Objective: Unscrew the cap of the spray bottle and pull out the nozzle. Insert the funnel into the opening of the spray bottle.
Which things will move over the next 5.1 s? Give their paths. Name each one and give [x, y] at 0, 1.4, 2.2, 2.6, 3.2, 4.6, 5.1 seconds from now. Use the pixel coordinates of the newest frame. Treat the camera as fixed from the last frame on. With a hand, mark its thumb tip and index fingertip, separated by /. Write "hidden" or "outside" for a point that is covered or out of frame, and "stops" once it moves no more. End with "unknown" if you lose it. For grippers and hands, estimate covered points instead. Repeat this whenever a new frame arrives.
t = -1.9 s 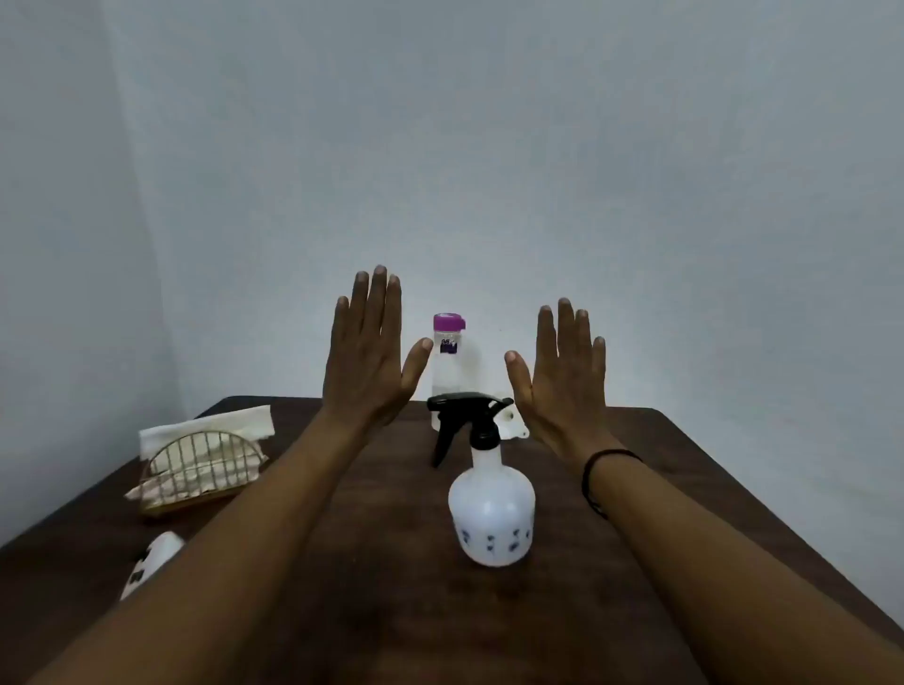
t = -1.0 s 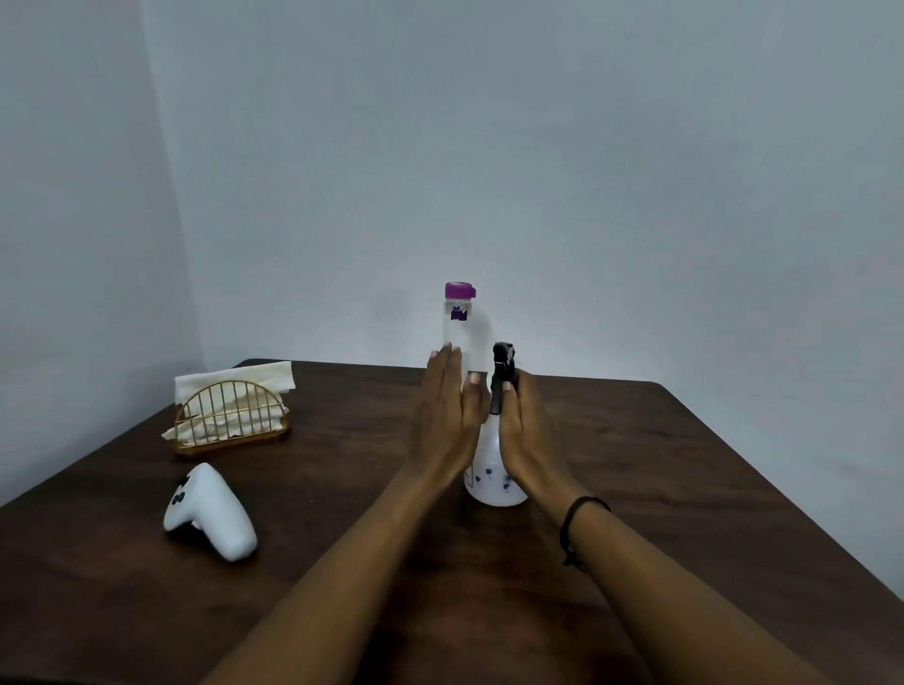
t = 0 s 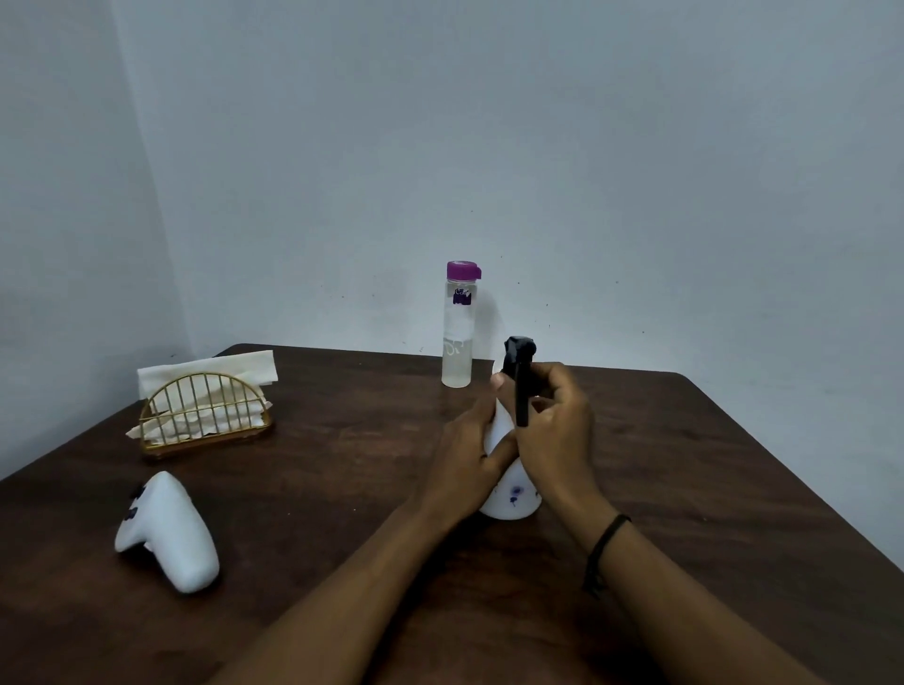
black spray nozzle with tube: [520, 364] [513, 343] [541, 294] [602, 224] [664, 226] [610, 433] [601, 440]
left hand: [520, 422]/[515, 387] [513, 425]/[494, 420] [526, 423]/[500, 409] [529, 428]/[498, 407] [523, 427]/[491, 406] [509, 421]/[479, 400] [510, 423]/[482, 414]
right hand: [497, 374]/[511, 372] [476, 399]/[515, 364] [521, 329]/[537, 312] [576, 249]/[599, 243] [639, 234]/[644, 246] [622, 434]/[608, 434] [590, 443]/[614, 454]

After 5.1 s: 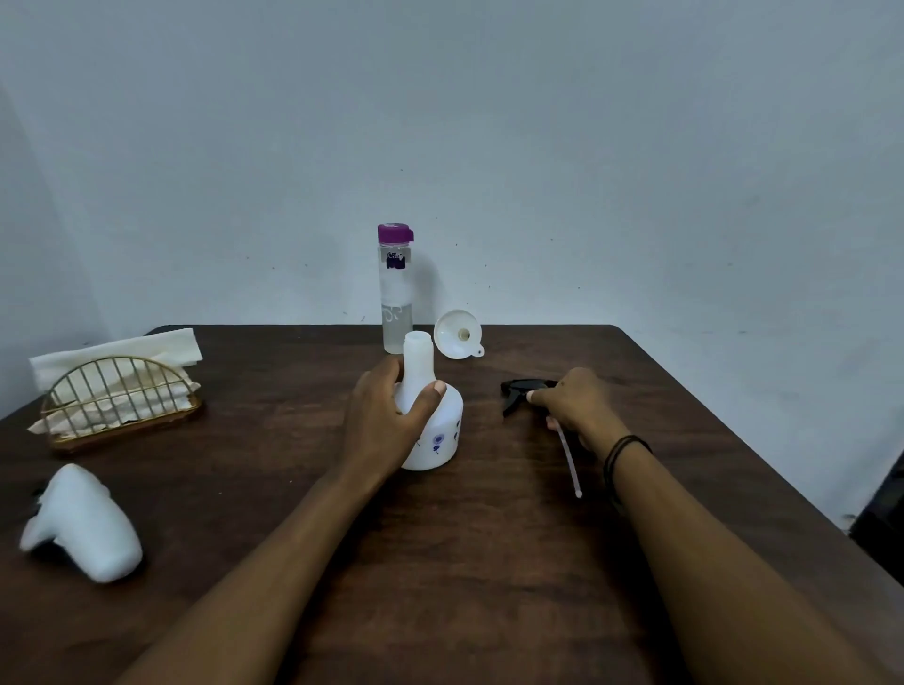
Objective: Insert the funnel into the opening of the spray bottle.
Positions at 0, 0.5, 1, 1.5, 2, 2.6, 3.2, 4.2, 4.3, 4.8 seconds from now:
white plastic funnel: [458, 335] [458, 335] [458, 334] [469, 316] [475, 245] [428, 276] [412, 295] [370, 278] stops
clear water bottle: [397, 297] [397, 297] [397, 297] [397, 297] [397, 297] [397, 297] [397, 297] [397, 297] [395, 276] [406, 282]
left hand: [441, 382]/[415, 376] [442, 377]/[418, 377] [441, 379]/[417, 364] [436, 378]/[415, 363] [440, 381]/[415, 362] [440, 377]/[416, 359] [436, 375]/[420, 358] [398, 369]/[385, 359] stops
right hand: [525, 396]/[547, 404] [510, 344]/[522, 349] [487, 365]/[475, 341] [480, 339]/[488, 323] [483, 256]/[501, 260] [445, 272]/[458, 285] [421, 315]/[444, 301] [384, 280]/[415, 264] [386, 272]/[408, 271] [407, 294]/[418, 292]

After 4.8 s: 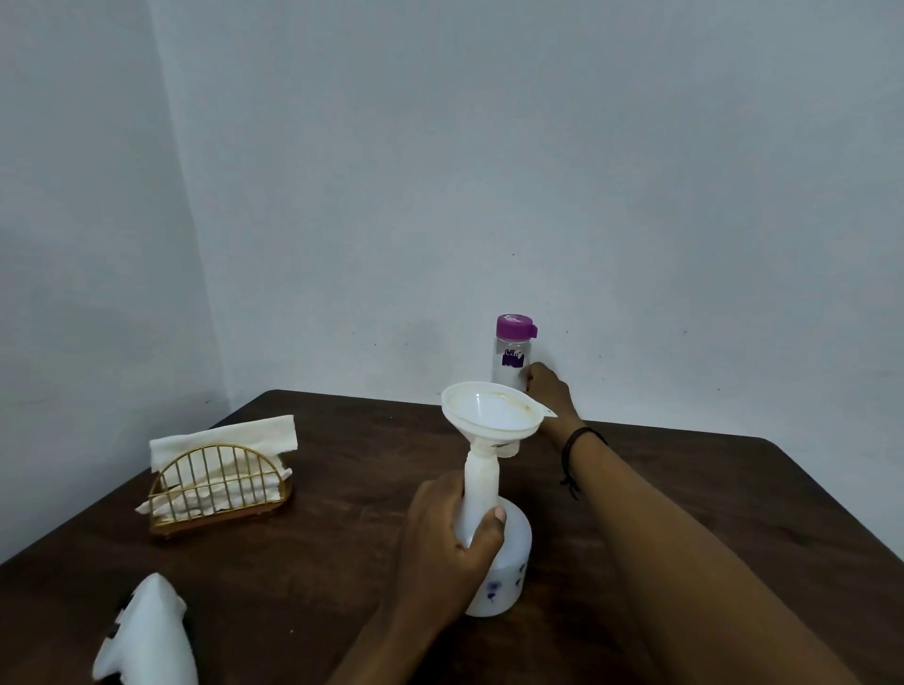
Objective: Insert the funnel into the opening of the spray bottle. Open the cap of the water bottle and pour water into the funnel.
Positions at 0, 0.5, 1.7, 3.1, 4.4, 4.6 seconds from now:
clear water bottle: [510, 373] [609, 415] [546, 610] [550, 620] [538, 621] [536, 621]
purple bottle cap: [516, 326] [626, 326] [548, 474] [567, 495] [557, 503] [544, 499]
left hand: [504, 512]/[486, 484] [499, 504]/[481, 482] [546, 481]/[537, 414] [532, 493]/[547, 435] [563, 507]/[554, 427] [580, 508]/[529, 428]
right hand: [513, 391]/[524, 387] [593, 410]/[616, 390] [529, 606]/[530, 519] [490, 597]/[535, 509] [475, 611]/[532, 508] [475, 609]/[526, 515]

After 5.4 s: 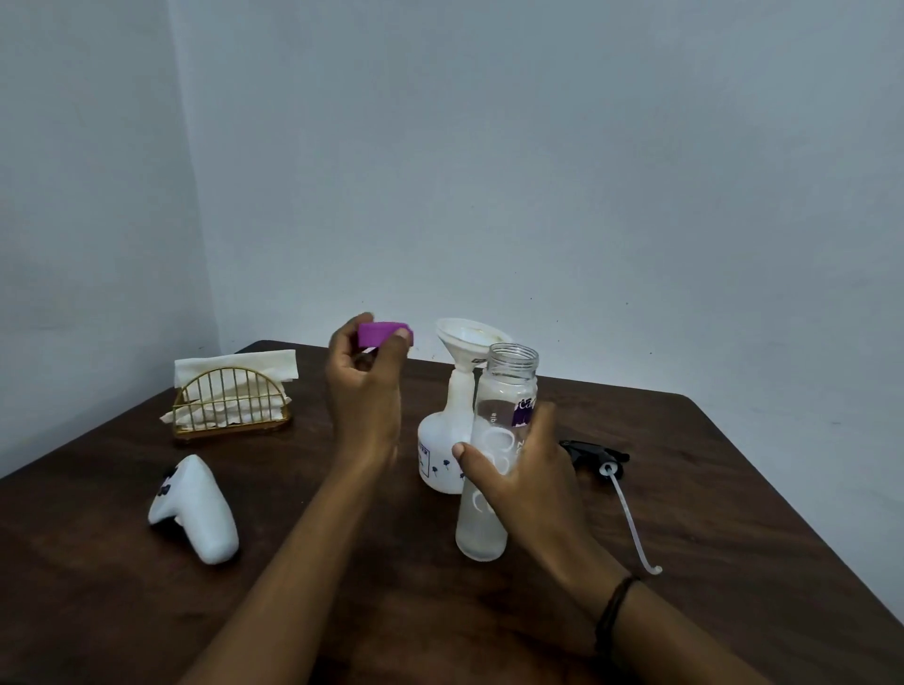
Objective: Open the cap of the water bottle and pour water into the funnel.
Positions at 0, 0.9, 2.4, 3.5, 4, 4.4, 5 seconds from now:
clear water bottle: [496, 452] [590, 400] [617, 368] [626, 362] [627, 358] [628, 352] [626, 335]
purple bottle cap: [383, 335] [375, 449] stops
left hand: [408, 330]/[377, 315] [424, 404]/[404, 367] [474, 367]/[471, 366] stops
right hand: [456, 448]/[510, 414] [550, 398]/[567, 360] [568, 383]/[552, 337] [578, 379]/[560, 334] [583, 380]/[562, 331] [581, 377]/[559, 326] [583, 365]/[554, 312]

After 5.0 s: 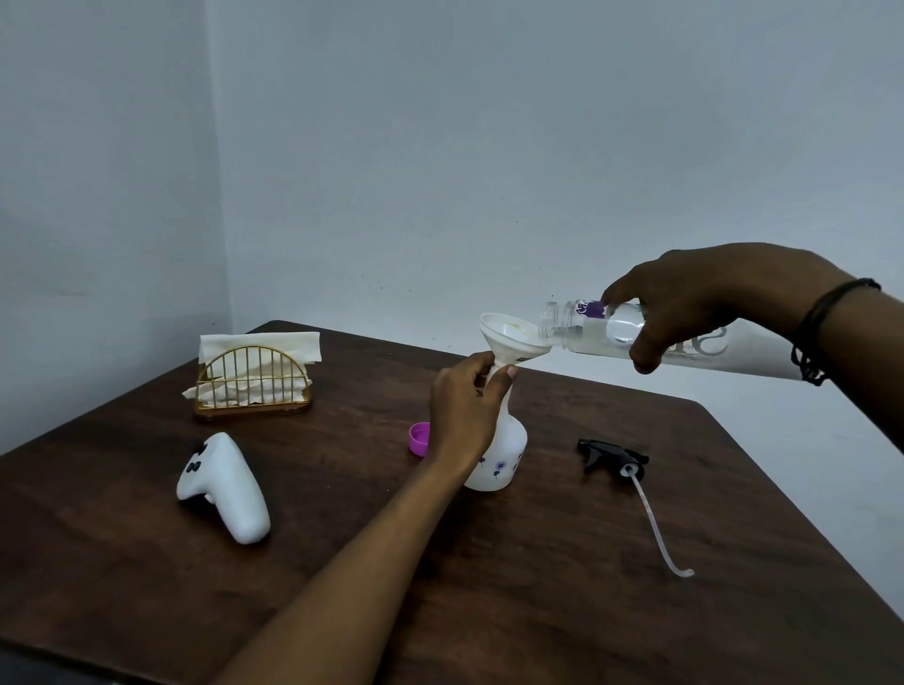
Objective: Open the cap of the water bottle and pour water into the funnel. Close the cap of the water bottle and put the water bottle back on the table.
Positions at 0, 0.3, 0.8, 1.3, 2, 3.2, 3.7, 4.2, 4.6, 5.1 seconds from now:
white plastic funnel: [513, 339] [513, 338] [511, 339] [513, 341] [513, 338] [534, 339] stops
clear water bottle: [672, 339] [668, 324] [650, 291] [626, 249] [621, 247] [624, 385] [591, 460] [556, 463] [510, 468] [493, 477]
purple bottle cap: [420, 438] [420, 438] [420, 438] [420, 438] [420, 438] [420, 438] [448, 436] [444, 315] [490, 339] [512, 360]
left hand: [510, 363]/[505, 368] [511, 363]/[505, 365] [511, 363]/[506, 370] [511, 363]/[506, 371] [511, 361]/[506, 366] [441, 368]/[444, 355] [445, 452]/[440, 434] [431, 327]/[392, 280] [480, 336]/[446, 309] [518, 360]/[493, 329]
right hand: [628, 367]/[596, 311] [630, 357]/[588, 305] [629, 325]/[570, 278] [616, 289]/[571, 265] [604, 262]/[574, 256] [593, 392]/[603, 345] [558, 450]/[584, 418] [521, 458]/[548, 421] [475, 461]/[502, 413] [463, 466]/[486, 419]

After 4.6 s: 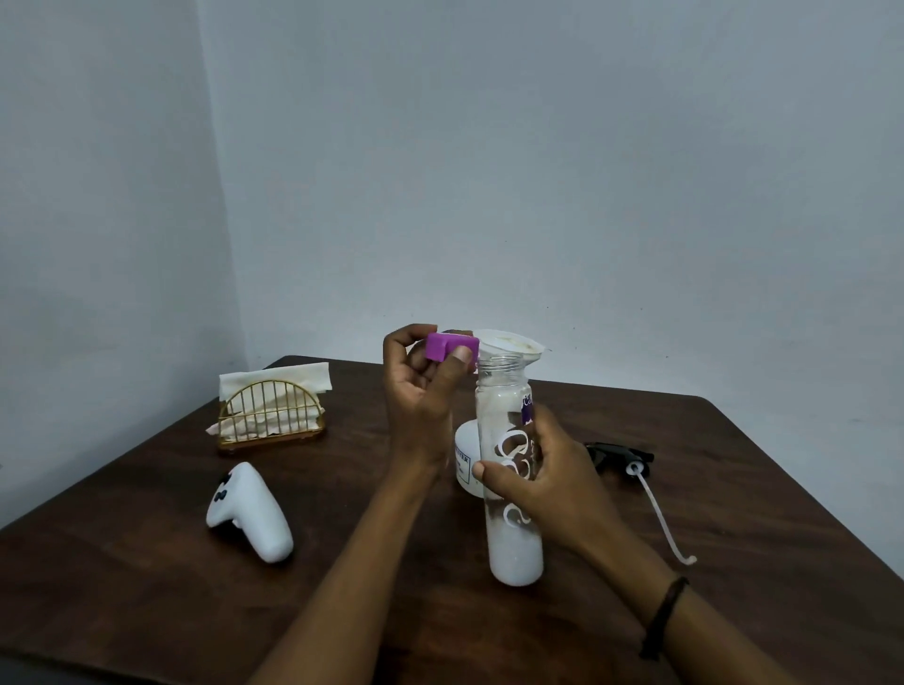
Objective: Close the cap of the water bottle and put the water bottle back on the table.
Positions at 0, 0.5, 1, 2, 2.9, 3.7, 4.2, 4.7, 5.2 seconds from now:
clear water bottle: [508, 470] [492, 480] [500, 484] [506, 485] [506, 485] [511, 486] [516, 484] [541, 473] [610, 354]
purple bottle cap: [452, 349] [475, 364] [499, 370] [526, 381] [520, 379] [536, 383] [542, 381] [564, 362] [637, 270]
left hand: [466, 350]/[435, 329] [503, 368]/[479, 343] [512, 376]/[503, 351] [501, 357]/[517, 351] [484, 352]/[501, 338] [502, 348]/[501, 338] [492, 350]/[523, 356] [506, 363]/[522, 356] [474, 370]/[470, 362]
right hand: [475, 466]/[497, 420] [464, 472]/[481, 427] [466, 467]/[492, 428] [473, 471]/[503, 428] [478, 472]/[502, 431] [481, 470]/[505, 426] [489, 471]/[513, 425] [511, 449]/[538, 413] [592, 333]/[622, 316]

